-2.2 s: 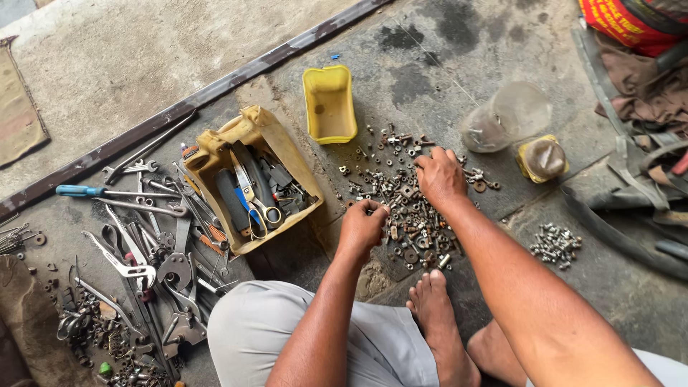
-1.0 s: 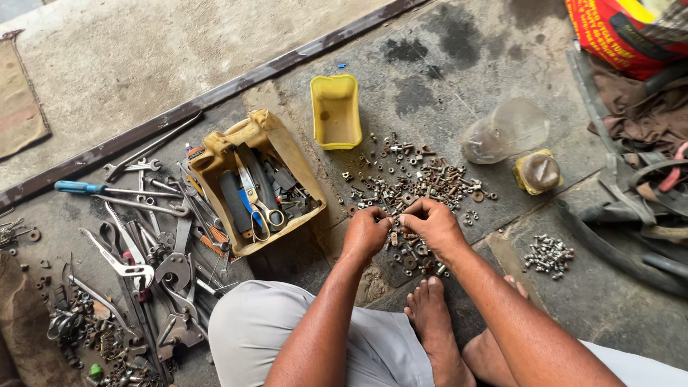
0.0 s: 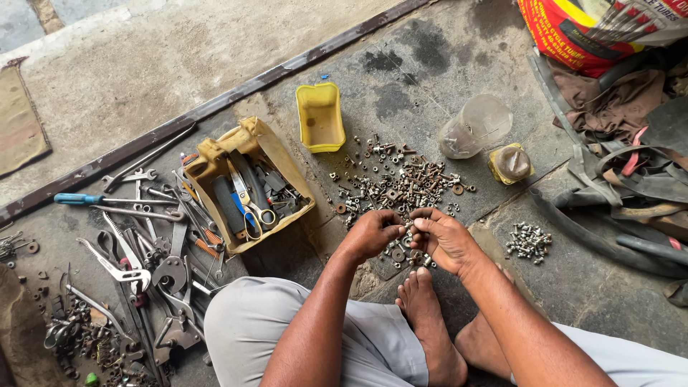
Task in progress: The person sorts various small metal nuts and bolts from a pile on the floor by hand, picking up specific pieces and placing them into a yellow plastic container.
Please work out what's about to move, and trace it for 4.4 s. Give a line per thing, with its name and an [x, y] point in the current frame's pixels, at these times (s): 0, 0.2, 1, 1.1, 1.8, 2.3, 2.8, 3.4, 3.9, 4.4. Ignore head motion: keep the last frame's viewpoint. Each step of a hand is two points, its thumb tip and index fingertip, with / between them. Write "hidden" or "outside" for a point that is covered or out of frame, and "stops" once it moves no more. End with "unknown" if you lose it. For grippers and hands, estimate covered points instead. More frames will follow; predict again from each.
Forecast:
small silver bolt: [407, 226] [406, 225] [392, 193] [383, 191] [412, 190] hidden hidden hidden hidden hidden
small silver bolt: hidden hidden [341, 183] [340, 183] [342, 185] [371, 197] [397, 213] [399, 211] [409, 219] [404, 216]
small steel nut: hidden hidden hidden hidden hidden hidden [459, 196] [407, 211] [416, 217] [410, 216]
left hand: [404, 230]/[402, 230] [402, 229]/[400, 229] [340, 186]/[341, 189] [338, 187]/[340, 190] [340, 188]/[340, 191] [369, 200]/[368, 202] [396, 217]/[393, 215] [397, 214]/[393, 211] [403, 224]/[403, 216] [398, 220]/[400, 213]
right hand: [420, 221]/[415, 216] [418, 221]/[412, 218] [389, 197]/[387, 187] [382, 198]/[383, 189] [413, 195]/[414, 187] [540, 238]/[549, 227] [458, 202]/[464, 194] [412, 213]/[408, 206] [417, 208]/[417, 219] [423, 202]/[406, 201]

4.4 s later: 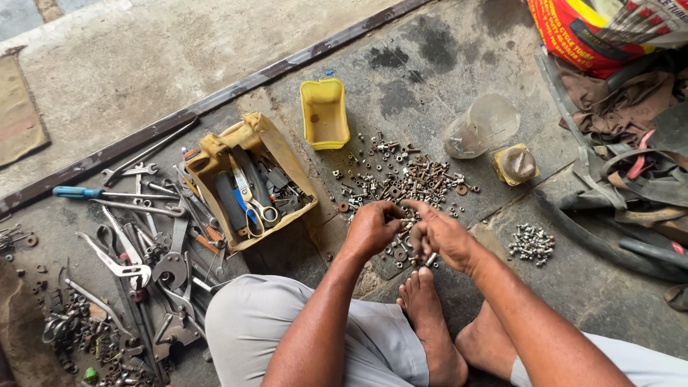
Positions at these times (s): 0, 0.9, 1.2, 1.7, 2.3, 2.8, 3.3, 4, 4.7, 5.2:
small silver bolt: [405, 219] [525, 235] hidden hidden hidden hidden hidden hidden hidden hidden
handful of small bolts: hidden [379, 227] [383, 227] [369, 216] [363, 219] stops
left hand: [400, 223]/[401, 216] [385, 218]/[384, 208] [379, 219]/[390, 206] [371, 205]/[368, 195] [362, 209]/[363, 199] stops
right hand: [425, 205]/[407, 204] [530, 241]/[530, 237] [498, 234]/[504, 228] [425, 220]/[425, 196] [396, 244]/[398, 219] [424, 232]/[421, 220] [425, 235]/[411, 226] [423, 239]/[411, 227] [433, 232]/[425, 223] [413, 227]/[417, 219]

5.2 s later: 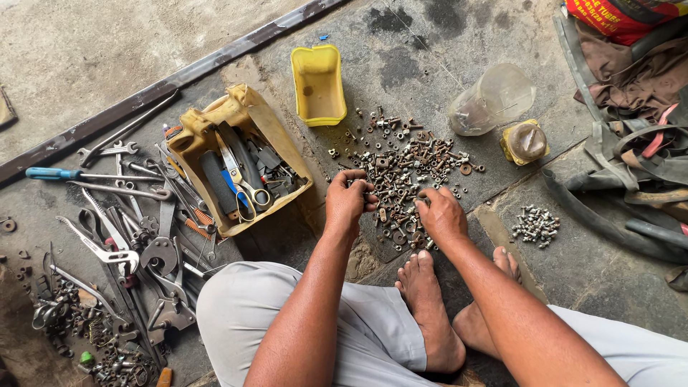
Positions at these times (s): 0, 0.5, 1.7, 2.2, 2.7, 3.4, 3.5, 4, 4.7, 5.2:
small silver bolt: hidden hidden hidden hidden [386, 181] [402, 183] [402, 180] [400, 189] [370, 175] [372, 176]
left hand: [361, 183]/[365, 173] [353, 175]/[354, 168] [345, 174]/[347, 166] [348, 174]/[350, 166] [388, 183]/[387, 184] [402, 183]/[397, 190] [400, 180]/[396, 189] [398, 186]/[395, 197] [369, 174]/[369, 177] [372, 177]/[372, 179]
right hand: [419, 205]/[424, 196] [407, 206]/[405, 197] [406, 202]/[397, 197] [394, 209]/[390, 195] [395, 179]/[392, 171] [409, 181]/[416, 188] [409, 179]/[416, 190] [405, 194]/[411, 192] [434, 206]/[438, 204] [444, 225]/[444, 211]

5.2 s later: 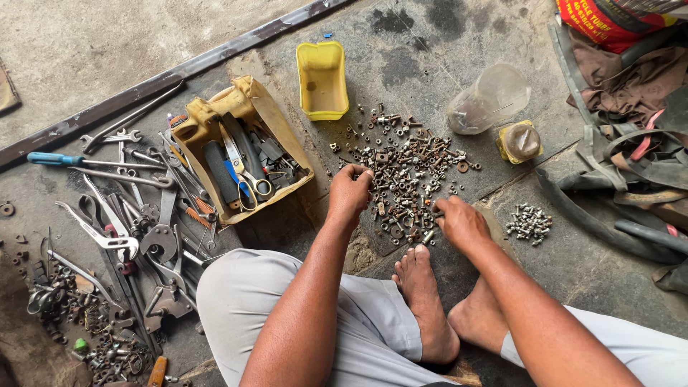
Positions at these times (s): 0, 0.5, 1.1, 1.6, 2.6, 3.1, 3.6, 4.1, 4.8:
small silver bolt: [371, 172] [387, 185] [405, 192] [403, 190] [400, 189] [404, 188] [416, 191] [415, 188] [420, 192]
small steel nut: hidden [428, 200] [411, 189] [408, 186] hidden hidden hidden hidden hidden
small steel nut: hidden hidden hidden hidden [455, 188] [409, 185] [419, 186] [419, 185] hidden
left hand: [371, 173]/[370, 175] [386, 188]/[388, 188] [407, 195]/[403, 193] [405, 192]/[403, 190] [400, 192]/[398, 187] [404, 191]/[401, 188] [412, 194]/[410, 192] [413, 193]/[409, 189] [417, 195]/[413, 190]
right hand: [438, 222]/[438, 209] [430, 205]/[431, 195] [411, 194]/[407, 179] [407, 194]/[409, 185] [454, 194]/[457, 187] [412, 194]/[411, 184] [422, 184]/[421, 199] [419, 183]/[412, 174] [420, 179]/[411, 173]

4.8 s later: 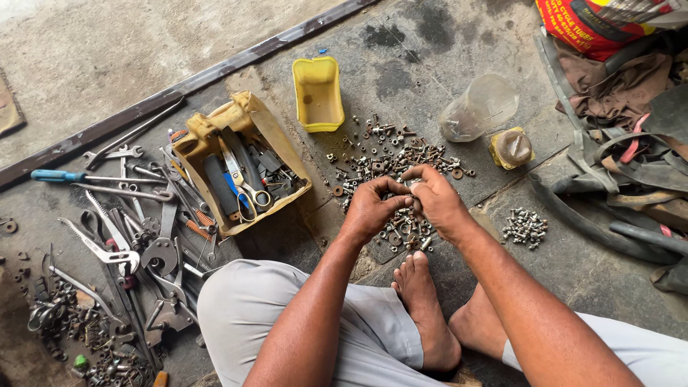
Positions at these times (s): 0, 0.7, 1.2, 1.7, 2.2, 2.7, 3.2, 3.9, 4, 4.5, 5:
small silver bolt: [413, 197] [531, 227] hidden hidden hidden hidden hidden hidden hidden hidden hidden
small silver bolt: hidden hidden [359, 184] [383, 191] [392, 184] [389, 187] [391, 192] hidden hidden hidden hidden
left hand: [410, 200]/[406, 195] [354, 185]/[355, 177] [358, 185]/[359, 182] [387, 191]/[385, 199] [391, 185]/[391, 194] [386, 185]/[387, 195] [391, 195]/[389, 193] [336, 176]/[337, 176] stops
right hand: [411, 185]/[403, 179] [531, 232]/[534, 223] [411, 210]/[404, 196] [392, 188]/[391, 181] [399, 179]/[409, 187] [393, 190]/[394, 187] [395, 184]/[398, 198] [398, 204]/[389, 189] [403, 203]/[397, 191] [399, 203]/[399, 194] [393, 203]/[395, 203]

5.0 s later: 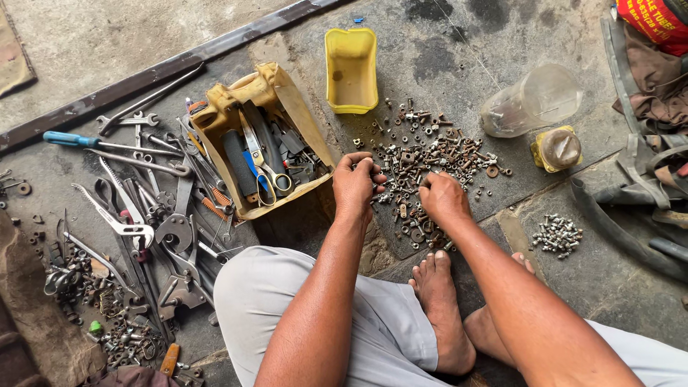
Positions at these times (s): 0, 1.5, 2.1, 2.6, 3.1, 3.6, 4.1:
handful of small bolts: hidden hidden hidden hidden hidden [363, 173] [326, 156]
dark rusty washer: hidden hidden hidden hidden hidden [406, 177] [388, 187]
left hand: [368, 160]/[370, 156] [358, 154]/[360, 150] [356, 154]/[358, 150] [356, 155]/[358, 151] [356, 155]/[359, 152] [354, 151]/[357, 149] [311, 132]/[311, 127]
right hand: [426, 189]/[428, 189] [420, 183]/[418, 169] [422, 190]/[423, 175] [417, 202]/[421, 189] [408, 172]/[415, 163] [413, 171]/[404, 169] [391, 191]/[385, 196]

